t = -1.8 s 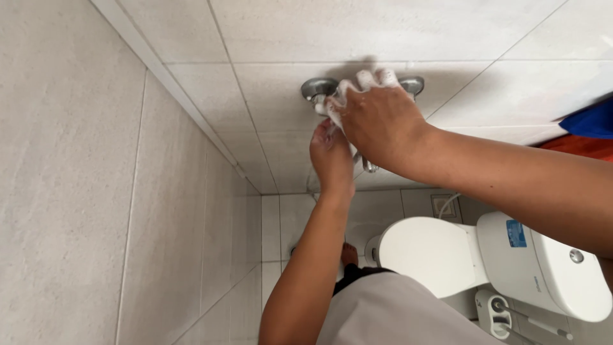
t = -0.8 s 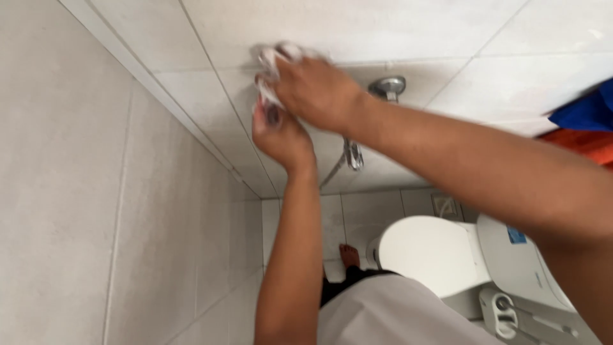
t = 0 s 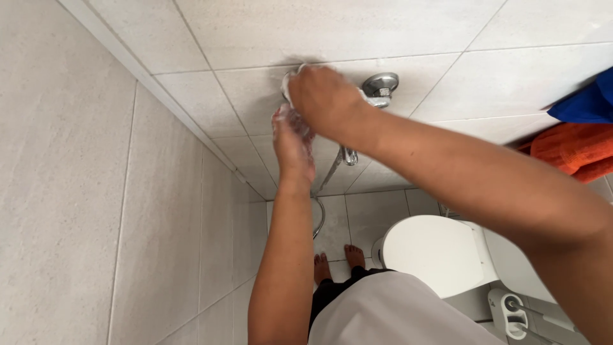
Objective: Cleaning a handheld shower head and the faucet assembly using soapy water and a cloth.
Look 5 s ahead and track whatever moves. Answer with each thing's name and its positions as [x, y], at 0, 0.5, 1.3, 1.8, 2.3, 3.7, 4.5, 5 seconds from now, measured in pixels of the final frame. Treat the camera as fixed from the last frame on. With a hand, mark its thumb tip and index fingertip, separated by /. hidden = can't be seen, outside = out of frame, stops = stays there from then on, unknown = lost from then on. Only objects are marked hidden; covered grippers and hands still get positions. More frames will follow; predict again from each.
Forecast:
small white soapy cloth: [290, 84] hidden [341, 95] [373, 118] [396, 168] [401, 265] stops
chrome handheld shower head with hose: hidden hidden hidden hidden hidden [298, 215] [336, 243] [354, 250]
chrome faucet lever handle: hidden [342, 108] [330, 103] [323, 103] [321, 123] stops
left hand: [284, 109]/[293, 103] [294, 132]/[296, 125] [321, 124]/[321, 90] [315, 146]/[302, 114] [314, 166]/[309, 154] [325, 242]/[321, 225] [309, 221]/[324, 214] [321, 220]/[333, 224]
right hand: [317, 109]/[321, 99] [346, 81]/[331, 80] [351, 157]/[353, 116] [351, 161]/[343, 142] [375, 172]/[369, 167] [343, 229]/[335, 233] [321, 225]/[329, 232] [361, 252]/[353, 245]

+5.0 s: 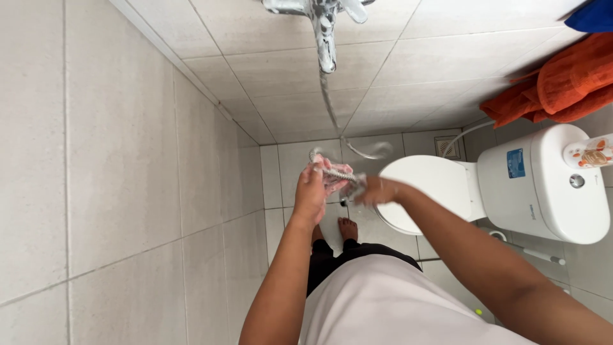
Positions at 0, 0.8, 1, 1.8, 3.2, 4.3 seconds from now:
chrome handheld shower head with hose: [346, 199] [355, 198] [356, 154] [340, 125] [336, 119] [487, 91]
chrome faucet lever handle: [352, 9] [352, 9] outside outside stops
left hand: [319, 160]/[331, 168] [322, 142]/[329, 147] [314, 120]/[324, 124] [303, 132]/[317, 127] [312, 120]/[329, 129] [338, 114]/[342, 120]
right hand: [351, 203]/[345, 196] [349, 97]/[343, 88] [338, 41]/[332, 7] [370, 65]/[369, 71] [340, 107]/[330, 103] [564, 59]/[510, 67]

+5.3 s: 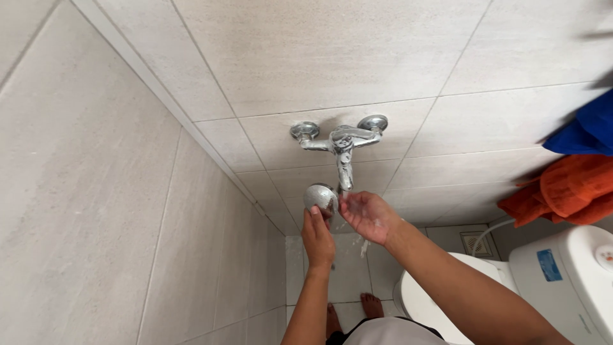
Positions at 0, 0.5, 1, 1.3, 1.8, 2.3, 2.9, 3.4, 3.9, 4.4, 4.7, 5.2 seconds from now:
chrome handheld shower head with hose: [321, 199] [309, 194] [316, 196] [318, 197] [319, 206] [325, 208] [344, 203] [343, 202] [329, 202] [336, 199] [331, 200] [320, 204]
left hand: [314, 207]/[326, 211] [305, 205]/[320, 209] [313, 205]/[321, 209] [316, 205]/[323, 207] [318, 214]/[318, 210] [324, 220]/[322, 211] [342, 217]/[339, 206] [337, 202]/[341, 206] [323, 201]/[330, 208] [327, 199]/[333, 201] [319, 201]/[330, 202] [311, 207]/[324, 211]
right hand: [355, 194]/[348, 195] [335, 184]/[334, 191] [358, 157]/[355, 165] [357, 127]/[342, 141] [353, 190]/[338, 194] [362, 193]/[350, 192] [392, 98]/[379, 111] [394, 169]/[375, 174] [365, 189]/[352, 189] [384, 109]/[369, 121] [381, 136]/[361, 150] [354, 192]/[342, 192]

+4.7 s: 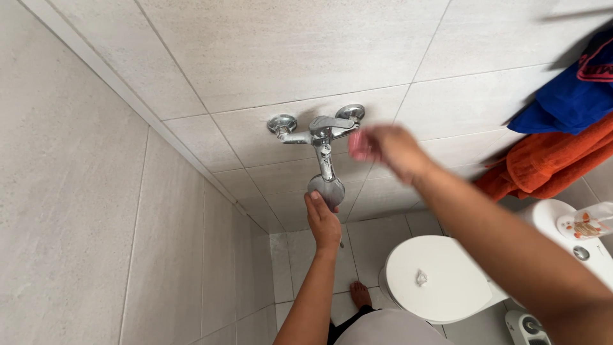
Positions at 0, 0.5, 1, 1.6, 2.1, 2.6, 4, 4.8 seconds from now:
chrome handheld shower head with hose: [326, 191] [314, 195] [331, 196] [331, 195] [322, 197] [331, 195] [325, 203] [316, 217]
left hand: [313, 192]/[325, 192] [305, 199]/[318, 202] [318, 197]/[327, 200] [323, 196]/[331, 197] [317, 199]/[324, 201] [324, 195]/[329, 198] [315, 207]/[326, 211] [302, 218]/[314, 222]
right hand: [372, 125]/[353, 139] [348, 182]/[336, 182] [375, 141]/[347, 144] [376, 180]/[351, 185] [354, 187]/[337, 187] [412, 97]/[389, 107] [361, 192]/[352, 186] [356, 190]/[345, 186]

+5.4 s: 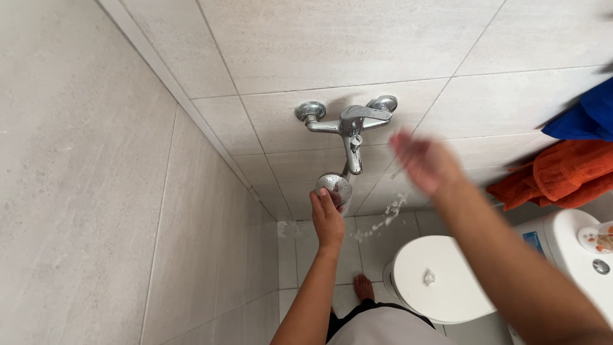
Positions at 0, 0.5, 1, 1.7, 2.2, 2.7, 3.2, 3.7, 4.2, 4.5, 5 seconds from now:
chrome handheld shower head with hose: [333, 189] [340, 183] [319, 182] [309, 195] [319, 189] [321, 190] [319, 181] [327, 177] [319, 178] [322, 179] [318, 175]
left hand: [322, 190]/[330, 193] [355, 183]/[335, 183] [318, 183]/[313, 183] [307, 193]/[306, 195] [319, 190]/[314, 190] [318, 191]/[316, 190] [327, 183]/[319, 185] [320, 178]/[324, 175] [338, 189]/[313, 175] [340, 190]/[313, 176] [344, 182]/[314, 172]
right hand: [417, 138]/[401, 133] [352, 76]/[338, 80] [368, 180]/[359, 178] [349, 173]/[337, 162] [360, 179]/[353, 175] [364, 180]/[352, 172] [344, 160]/[328, 168] [359, 166]/[349, 177] [359, 173]/[350, 172] [364, 169]/[350, 167] [347, 155]/[330, 146]

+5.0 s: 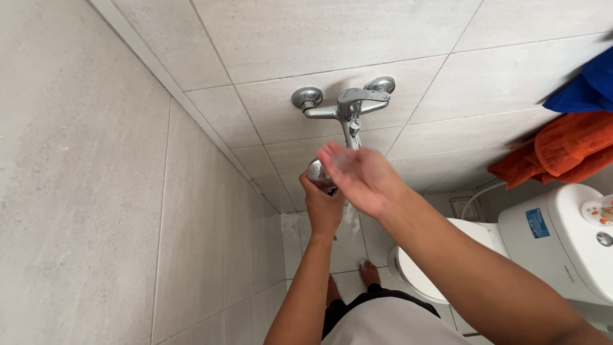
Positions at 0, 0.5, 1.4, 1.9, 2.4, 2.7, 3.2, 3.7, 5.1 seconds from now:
chrome handheld shower head with hose: [320, 173] [330, 170] [327, 172] [338, 174] [347, 179] [336, 182] [330, 178] [339, 181] [337, 189]
left hand: [347, 181]/[316, 170] [348, 180]/[320, 167] [347, 180]/[316, 169] [328, 167]/[329, 172] [330, 172]/[337, 167] [329, 176]/[333, 173] [322, 176]/[316, 169] [310, 184]/[337, 194] [341, 196]/[335, 192]
right hand: [349, 154]/[332, 145] [331, 73]/[313, 74] [363, 161]/[350, 158] [426, 70]/[397, 75] [414, 103]/[395, 110] [372, 164]/[363, 171] [327, 176]/[324, 166] [326, 197]/[332, 174] [355, 173]/[355, 166]

